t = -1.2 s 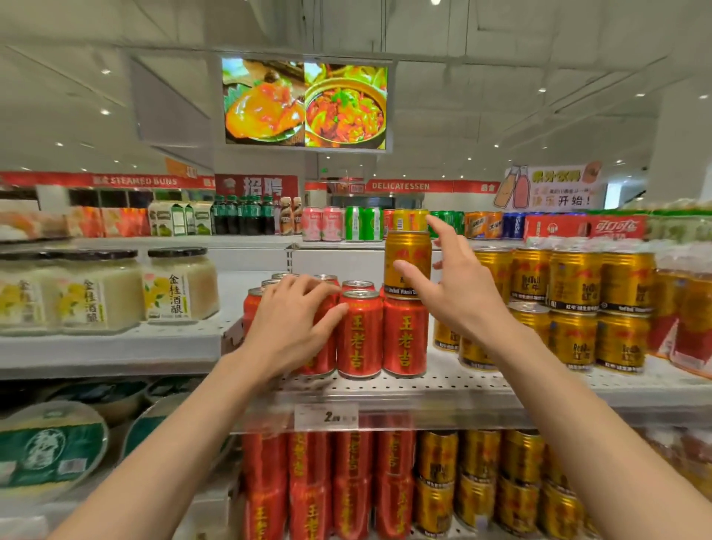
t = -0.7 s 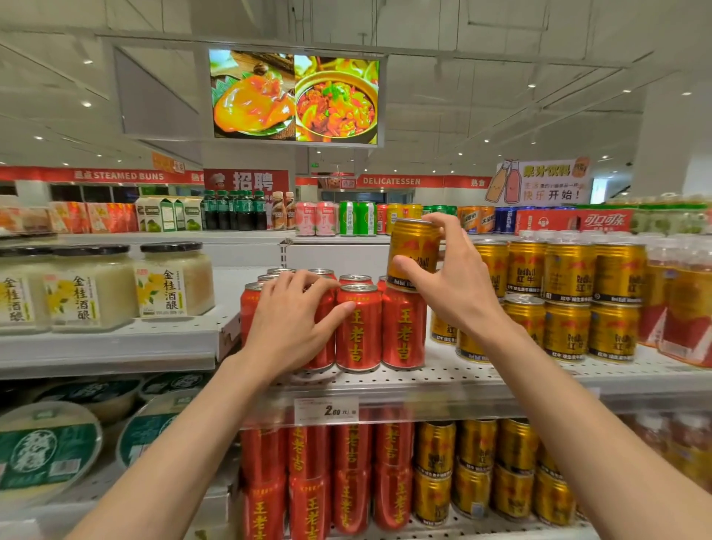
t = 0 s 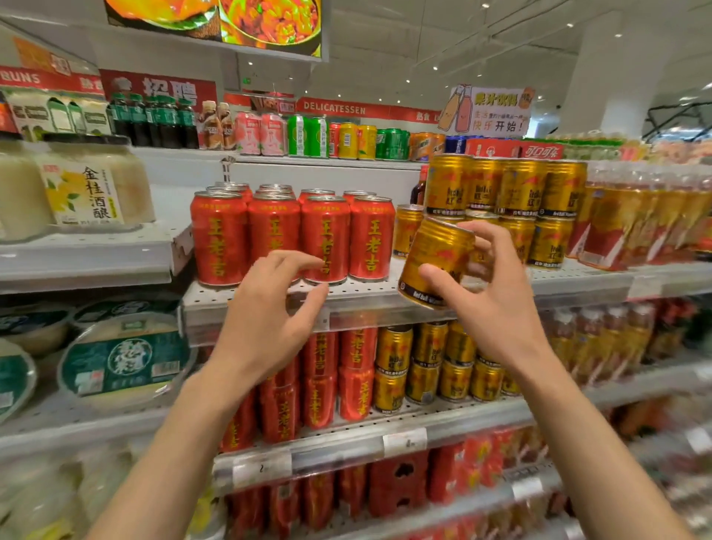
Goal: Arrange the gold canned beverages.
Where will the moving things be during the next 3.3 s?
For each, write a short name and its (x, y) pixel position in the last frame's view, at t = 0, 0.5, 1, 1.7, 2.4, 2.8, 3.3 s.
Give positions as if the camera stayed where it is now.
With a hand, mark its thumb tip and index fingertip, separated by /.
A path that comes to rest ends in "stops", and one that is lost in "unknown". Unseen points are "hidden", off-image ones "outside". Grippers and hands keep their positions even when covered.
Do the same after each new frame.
gold Red Bull can: (435, 263) (524, 323) (590, 301) (548, 199) (501, 184) (498, 182) (494, 184)
left hand: (322, 287)/(320, 267) (424, 346)/(421, 325) (486, 307)/(475, 299) (472, 216)/(437, 188) (465, 210)/(440, 194) stops
right hand: (426, 267)/(461, 223) (525, 331)/(533, 290) (593, 308)/(595, 271) (536, 205)/(557, 171) (487, 188)/(508, 154) (489, 193)/(510, 145) (481, 197)/(505, 146)

